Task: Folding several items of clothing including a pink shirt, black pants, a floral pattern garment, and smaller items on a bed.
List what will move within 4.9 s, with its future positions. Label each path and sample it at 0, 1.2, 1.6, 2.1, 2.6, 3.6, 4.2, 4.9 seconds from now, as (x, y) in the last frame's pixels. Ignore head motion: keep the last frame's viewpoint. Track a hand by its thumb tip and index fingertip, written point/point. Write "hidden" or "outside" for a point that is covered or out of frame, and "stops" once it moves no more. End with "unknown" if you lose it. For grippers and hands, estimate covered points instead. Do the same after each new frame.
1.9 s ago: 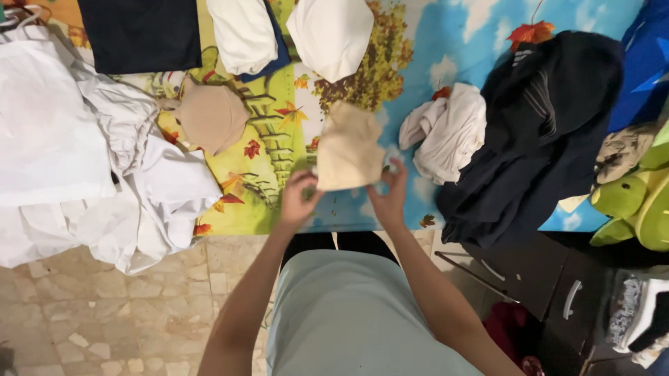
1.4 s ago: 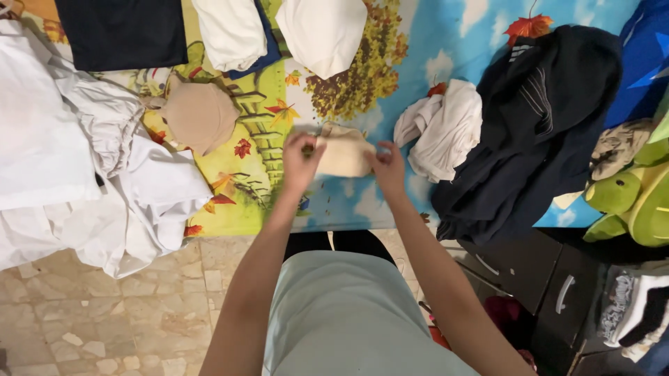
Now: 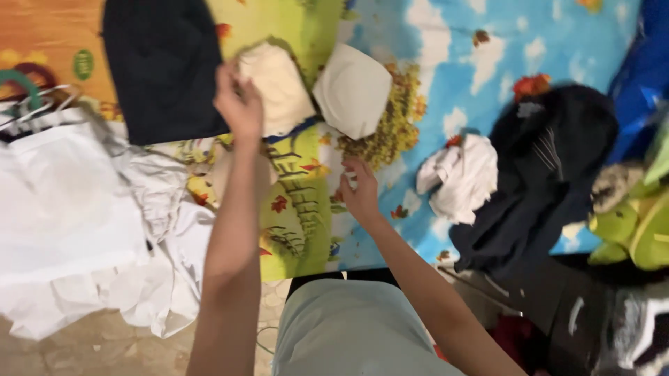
white underwear: (467, 175) (482, 195) (445, 262) (406, 240) (394, 236) (372, 198) (378, 188) (355, 200)
left hand: (244, 83)/(233, 60) (472, 250)/(473, 226) (443, 268)/(448, 255) (398, 305)/(388, 298) (357, 293)/(346, 273) (314, 254)/(309, 244) (312, 246)/(312, 243) (311, 203)/(313, 196)
right hand: (346, 174)/(348, 162) (487, 238)/(491, 234) (485, 270)/(482, 264) (442, 255)/(442, 245) (446, 255)/(452, 240) (449, 244)/(446, 222) (458, 242)/(457, 236) (410, 199)/(411, 188)

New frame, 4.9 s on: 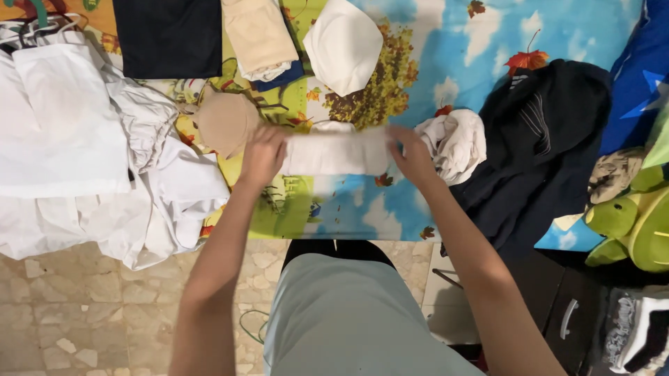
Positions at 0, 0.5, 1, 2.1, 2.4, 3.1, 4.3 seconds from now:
white underwear: (334, 153) (333, 146) (350, 147) (339, 159) (343, 160) (280, 57) (260, 45)
left hand: (286, 145)/(288, 136) (347, 134)/(340, 123) (332, 176)/(329, 165) (331, 162)/(313, 156) (328, 168)/(324, 173) (252, 25)/(224, 14) (367, 116)/(356, 93)
right hand: (389, 148)/(390, 136) (350, 165)/(349, 168) (371, 184)/(378, 179) (349, 154)/(359, 146) (348, 156)/(360, 147) (288, 76)/(291, 66) (437, 157)/(445, 147)

